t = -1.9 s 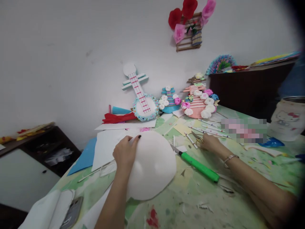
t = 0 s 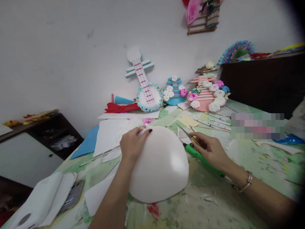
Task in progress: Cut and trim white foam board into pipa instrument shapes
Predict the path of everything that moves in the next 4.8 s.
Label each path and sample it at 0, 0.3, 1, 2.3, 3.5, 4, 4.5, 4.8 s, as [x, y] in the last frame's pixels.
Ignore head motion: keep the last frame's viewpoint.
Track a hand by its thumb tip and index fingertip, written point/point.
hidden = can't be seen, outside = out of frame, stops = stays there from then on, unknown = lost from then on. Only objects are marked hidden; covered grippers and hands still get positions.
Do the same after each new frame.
white pipa-shaped foam board: [159, 164] [156, 161] [156, 162] [151, 160] [148, 158] stops
gold-handled scissors: [193, 139] [190, 148] [185, 146] [183, 153] [183, 156] [182, 157] [184, 155] [184, 154]
left hand: [148, 129]/[144, 133] [144, 128]/[140, 132] [145, 128]/[141, 133] [137, 127]/[134, 131] [132, 126]/[128, 130] [133, 126]/[128, 130] [133, 126]/[128, 130] [130, 125]/[126, 130]
right hand: [192, 143]/[188, 138] [187, 151]/[187, 147] [182, 152]/[181, 141] [176, 159]/[181, 154] [174, 163]/[183, 160] [174, 165]/[180, 160] [175, 156]/[185, 160] [178, 155]/[186, 162]

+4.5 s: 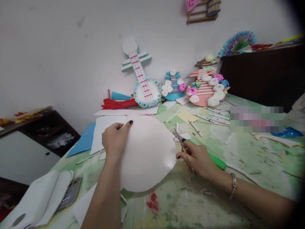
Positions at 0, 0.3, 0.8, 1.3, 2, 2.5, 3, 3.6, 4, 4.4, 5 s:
white pipa-shaped foam board: [146, 154] [145, 153] [142, 150] [146, 152] [145, 153] [147, 153] [149, 156] [153, 153] [160, 154] [159, 157] [158, 157]
gold-handled scissors: [184, 150] [184, 150] [185, 149] [185, 155] [186, 153] [186, 155] [185, 154] [191, 146] [191, 141] [190, 136] [195, 131]
left hand: [130, 122]/[126, 127] [127, 121]/[123, 126] [113, 118]/[109, 120] [120, 119]/[116, 122] [120, 118]/[116, 121] [121, 119]/[116, 122] [126, 120]/[120, 122] [134, 123]/[127, 125] [147, 132]/[141, 130] [150, 134]/[142, 131] [150, 133]/[141, 130]
right hand: [175, 152]/[185, 156] [177, 151]/[186, 158] [178, 155]/[181, 156] [173, 161]/[180, 161] [174, 157]/[184, 160] [178, 159]/[183, 161] [175, 158]/[181, 162] [179, 153]/[189, 152] [182, 155]/[186, 146] [182, 155]/[186, 146] [183, 145]/[192, 138]

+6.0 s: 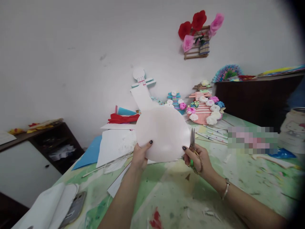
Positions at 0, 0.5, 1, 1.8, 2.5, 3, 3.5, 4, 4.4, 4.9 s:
white pipa-shaped foam board: [161, 130] [164, 135] [165, 138] [167, 137] [173, 131] [166, 134] [161, 130] [170, 135] [171, 136] [172, 136]
gold-handled scissors: [193, 148] [196, 144] [196, 145] [199, 143] [199, 148] [197, 143] [193, 146] stops
left hand: [152, 140]/[147, 134] [155, 145]/[150, 138] [157, 147]/[152, 140] [158, 147]/[153, 142] [160, 150]/[157, 140] [161, 146]/[159, 142] [161, 151]/[160, 140] [169, 157]/[169, 144] stops
right hand: [184, 146]/[187, 156] [185, 145]/[193, 149] [186, 146]/[197, 152] [192, 141]/[193, 146] [190, 143]/[188, 143] [190, 142]/[192, 142] [190, 151]/[187, 143] [190, 148]/[189, 142] [191, 147]/[190, 140] [192, 146]/[192, 141]

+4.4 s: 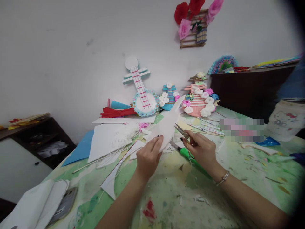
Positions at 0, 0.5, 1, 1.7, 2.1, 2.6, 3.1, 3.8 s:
white pipa-shaped foam board: [165, 127] [166, 128] [159, 127] [161, 131] [162, 131] [148, 129] [154, 133] [157, 127]
gold-handled scissors: [186, 137] [187, 136] [181, 147] [180, 148] [183, 145] [188, 141] [187, 141] [188, 137]
left hand: [163, 149]/[163, 137] [163, 150]/[164, 138] [160, 146]/[159, 136] [159, 147]/[160, 139] [158, 147]/[160, 138] [149, 141]/[153, 135] [172, 155]/[177, 149] [144, 133]/[141, 129]
right hand: [185, 139]/[184, 132] [186, 137]/[186, 132] [177, 147]/[180, 145] [177, 148]/[179, 144] [177, 145]/[182, 146] [181, 143]/[183, 141] [179, 141]/[179, 143] [182, 136]/[180, 134]

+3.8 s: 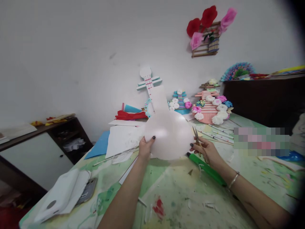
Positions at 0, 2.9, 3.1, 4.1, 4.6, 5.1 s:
gold-handled scissors: [198, 142] hidden [204, 145] [208, 144] [222, 150] [222, 150]
green utility knife: [204, 167] [204, 167] [204, 167] [204, 167] [208, 162] [204, 151]

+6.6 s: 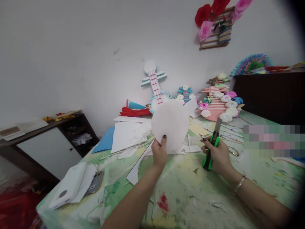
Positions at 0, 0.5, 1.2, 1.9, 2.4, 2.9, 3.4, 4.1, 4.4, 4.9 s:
white pipa-shaped foam board: [172, 123] [170, 123] [177, 131] [179, 131] [178, 130] [180, 131] stops
green utility knife: [212, 146] [186, 149] [189, 154] [191, 155] [190, 154] [191, 155] [191, 155] [193, 155] stops
left hand: [166, 136]/[165, 134] [170, 143]/[171, 131] [179, 149]/[179, 135] [179, 151]/[180, 137] [179, 150]/[180, 137] [180, 151]/[181, 137] [181, 153]/[183, 139] [181, 151]/[182, 138] [182, 153]/[184, 140] [182, 153]/[184, 140]
right hand: [203, 139]/[203, 138] [184, 153]/[182, 142] [184, 157]/[183, 149] [184, 157]/[183, 150] [185, 156]/[183, 146] [185, 158]/[183, 150] [186, 158]/[185, 153] [188, 157]/[185, 148] [187, 157]/[187, 151] [188, 156]/[187, 150]

